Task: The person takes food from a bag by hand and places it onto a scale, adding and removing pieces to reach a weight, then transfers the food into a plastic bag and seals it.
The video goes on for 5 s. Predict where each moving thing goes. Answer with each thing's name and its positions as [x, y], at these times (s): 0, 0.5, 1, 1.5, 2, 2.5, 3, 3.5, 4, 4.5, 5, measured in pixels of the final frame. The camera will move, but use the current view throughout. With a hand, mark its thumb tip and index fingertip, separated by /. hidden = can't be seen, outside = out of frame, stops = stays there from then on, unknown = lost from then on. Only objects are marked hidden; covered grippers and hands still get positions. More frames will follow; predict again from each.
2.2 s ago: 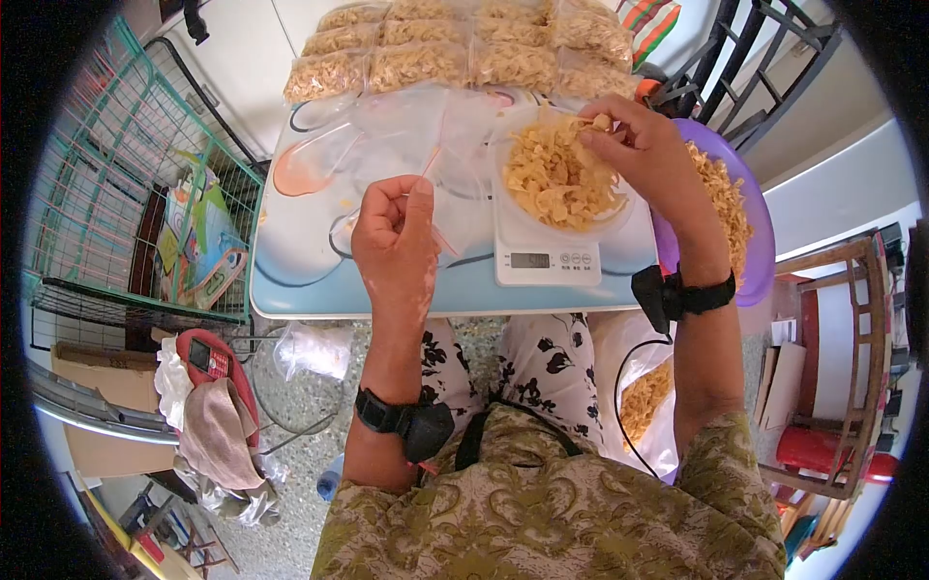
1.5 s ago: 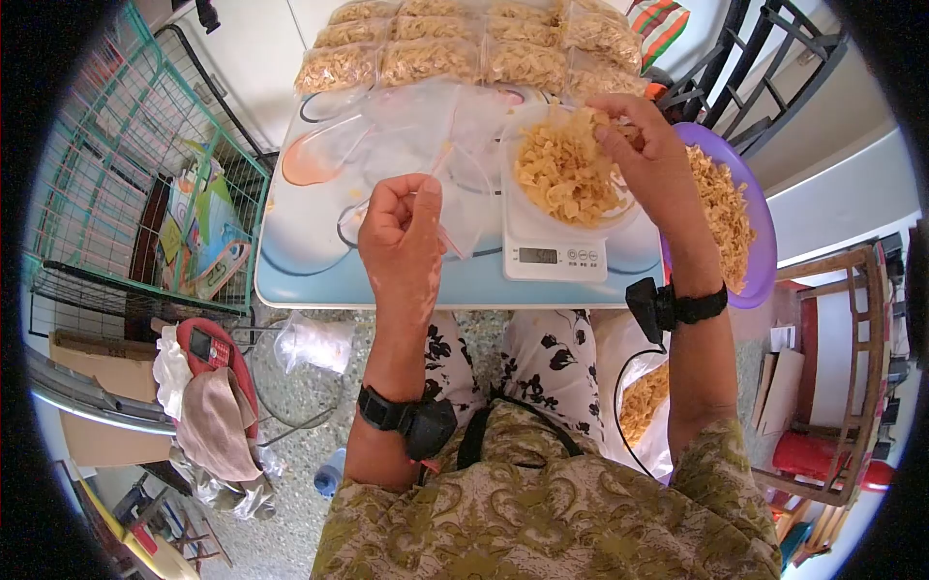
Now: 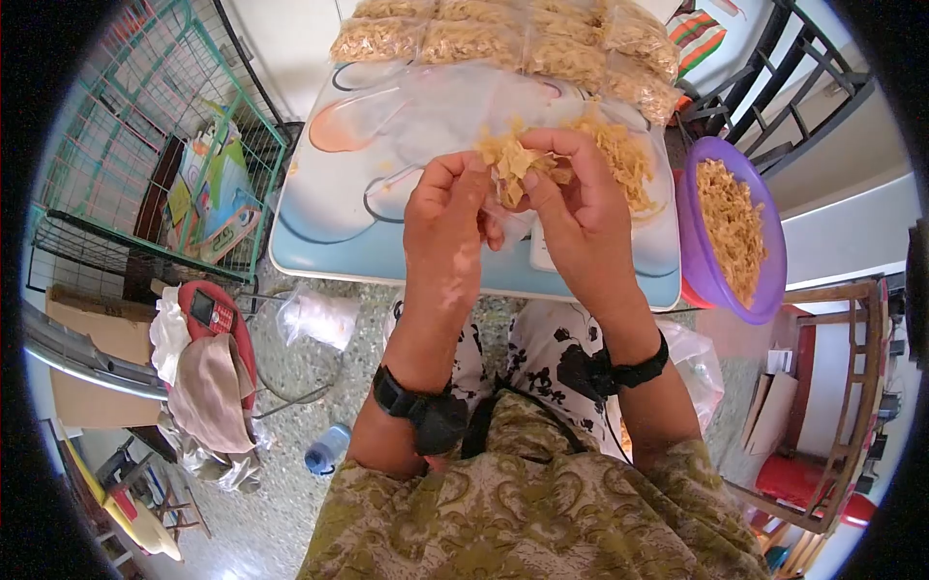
clear zip bag with red seal line: [507, 212] [489, 209] [464, 203] [448, 193] [499, 190] [507, 194] [506, 195] [509, 200] [512, 201] [515, 202] [507, 220]
handful of yellow dried food strips: [512, 159] [489, 205] [461, 208] [446, 190] [492, 191] [499, 194] [499, 197] [501, 202] [504, 205] [506, 207] hidden
handful of yellow dried food strips: hidden hidden hidden hidden hidden hidden hidden [630, 164] [651, 131] [648, 119] [513, 192]
left hand: [478, 156]/[485, 163] [472, 153]/[479, 158] [432, 160]/[437, 166] [402, 153]/[410, 161] [458, 148]/[462, 158] [471, 150]/[472, 158] [472, 152]/[473, 157] [475, 158]/[476, 161] [478, 158]/[479, 166] [485, 162]/[486, 171] [472, 165]/[480, 171]
right hand: [532, 175]/[532, 146] [517, 207]/[504, 190] [475, 208]/[464, 195] [600, 151]/[581, 123] [605, 201]/[592, 149] [607, 172]/[602, 143] [633, 157]/[643, 128] [622, 176]/[625, 136] [666, 130]/[660, 123] [682, 124]/[661, 102] [520, 203]/[515, 191]

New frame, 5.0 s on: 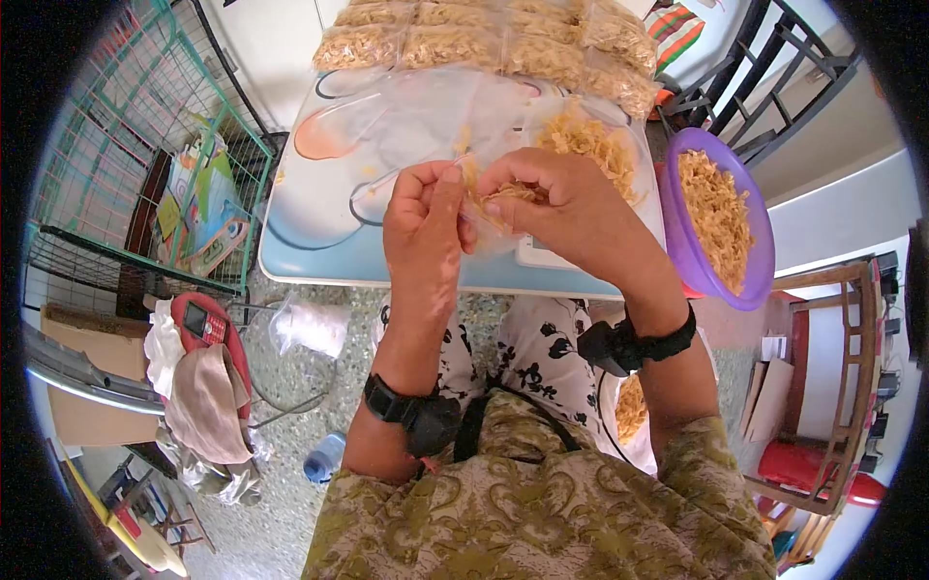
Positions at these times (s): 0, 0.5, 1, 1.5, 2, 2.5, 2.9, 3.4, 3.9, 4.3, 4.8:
clear zip bag with red seal line: [489, 217] [474, 209] [462, 206] [453, 206] [475, 200] [482, 200] [481, 201] [479, 201] [482, 201] stops
handful of yellow dried food strips: [493, 190] [475, 191] [456, 198] [444, 203] [470, 205] [476, 206] [474, 208] [473, 208] [477, 208] stops
handful of yellow dried food strips: hidden hidden hidden hidden hidden hidden hidden hidden hidden [610, 164] [628, 122]
left hand: [452, 165]/[461, 171] [439, 164]/[449, 171] [428, 159]/[432, 165] [420, 164]/[426, 171] [431, 159]/[437, 169] [441, 160]/[443, 166] [440, 161]/[443, 167] [438, 156]/[443, 166] [441, 158]/[444, 168] stops
right hand: [501, 199]/[495, 188] [480, 194]/[493, 181] [482, 196]/[473, 174] [485, 220]/[467, 217] [602, 184]/[600, 137] [608, 177]/[608, 153] [606, 196]/[599, 156] [635, 154]/[639, 140] [594, 173]/[609, 127] [606, 169]/[612, 145] [644, 121]/[637, 106]

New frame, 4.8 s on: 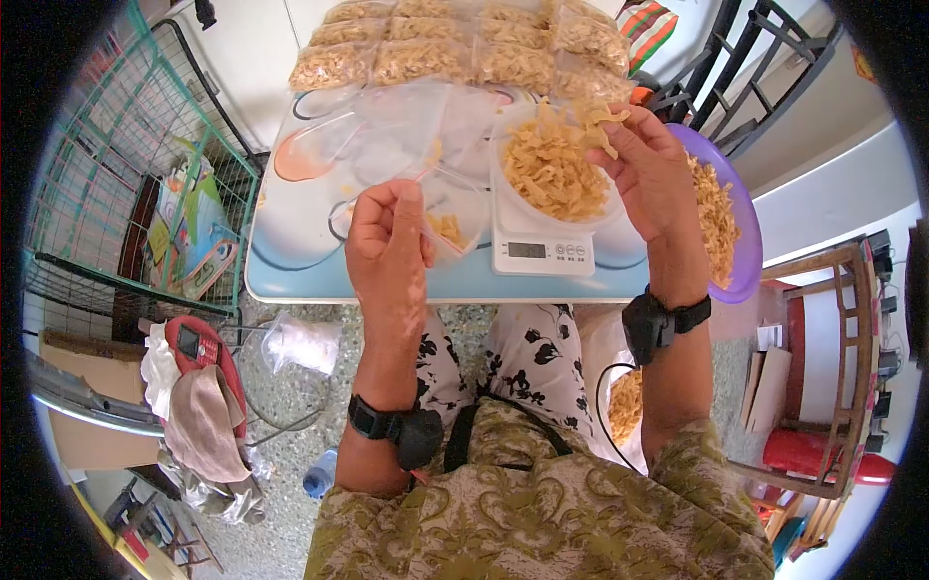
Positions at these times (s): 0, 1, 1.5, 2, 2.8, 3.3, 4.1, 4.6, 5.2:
clear zip bag with red seal line: [453, 220] [460, 238] [464, 250] [463, 268] [442, 223] [448, 220] [449, 218] [452, 219] [456, 214]
handful of yellow dried food strips: [595, 123] [454, 197] [463, 239] [452, 234] [433, 226] [438, 226] [438, 227] [442, 227] [449, 224]
handful of yellow dried food strips: hidden hidden hidden hidden hidden hidden [564, 165] [559, 166] [570, 132]
left hand: [410, 180]/[415, 188] [417, 186]/[430, 194] [440, 189]/[443, 194] [458, 205]/[462, 206] [401, 184]/[408, 191] [406, 186]/[413, 191] [405, 186]/[414, 192] [410, 185]/[418, 191] [417, 187]/[425, 192]
right hand: [611, 122]/[605, 107] [470, 200]/[465, 180] [457, 223]/[461, 212] [454, 292]/[441, 248] [542, 180]/[530, 128] [540, 184]/[534, 148] [568, 162]/[574, 154] [563, 167]/[566, 149] [587, 124]/[573, 118]

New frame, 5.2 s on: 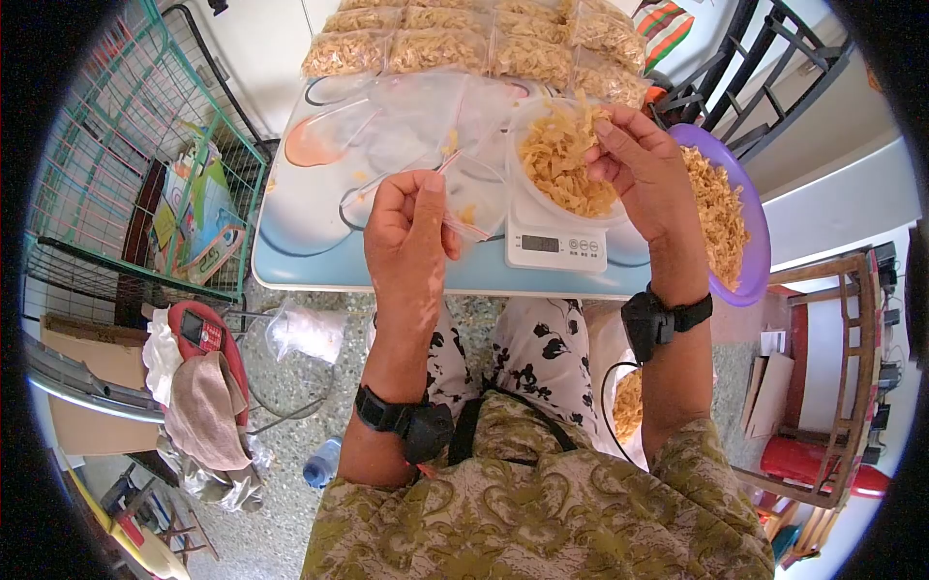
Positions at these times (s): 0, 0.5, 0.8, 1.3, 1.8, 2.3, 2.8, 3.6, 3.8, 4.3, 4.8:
clear zip bag with red seal line: [473, 203] [475, 204] [474, 205] [474, 218] [464, 239] [462, 231] [459, 218] [450, 219] [451, 221] [452, 216] [454, 212]
handful of yellow dried food strips: [589, 126] [594, 126] [577, 126] [468, 194] [463, 214] [472, 219] [459, 216] [446, 215] [450, 218] [449, 211] [450, 200]
left hand: [435, 174]/[442, 180] [437, 173]/[444, 180] [437, 174]/[443, 181] [430, 178]/[441, 182] [433, 177]/[441, 185] [434, 175]/[442, 181] [417, 172]/[424, 177] [401, 166]/[410, 174] [401, 168]/[410, 175] [405, 173]/[416, 178] [411, 174]/[420, 180]
right hand: [607, 119]/[593, 112] [616, 119]/[602, 112] [599, 123]/[587, 110] [489, 194]/[477, 167] [478, 223]/[473, 207] [470, 221]/[475, 207] [511, 185]/[479, 166] [492, 243]/[480, 220] [497, 240]/[496, 226] [496, 241]/[488, 218] [481, 252]/[453, 222]

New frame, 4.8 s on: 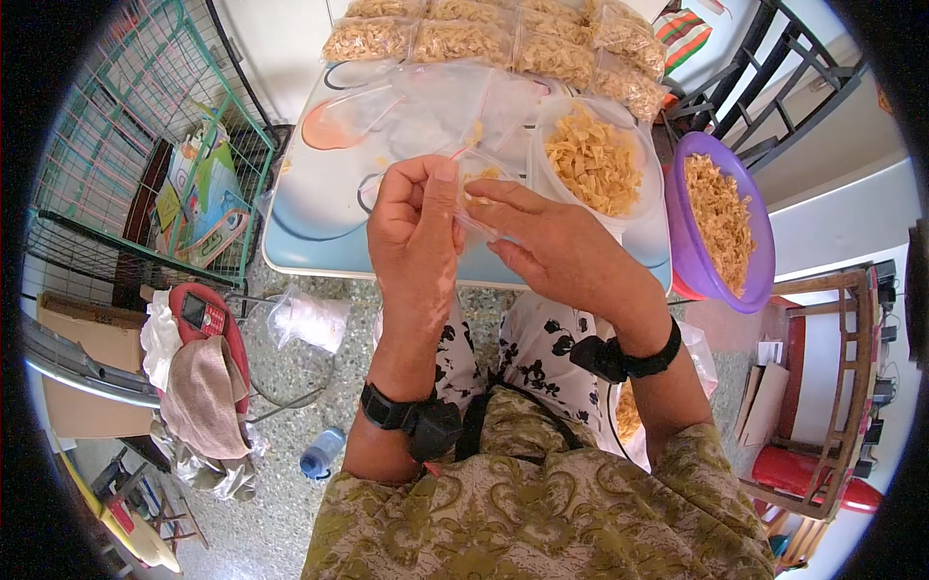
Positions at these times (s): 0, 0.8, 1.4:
right hand: [505, 244]/[479, 213] [516, 218]/[520, 201] [517, 218]/[524, 203]

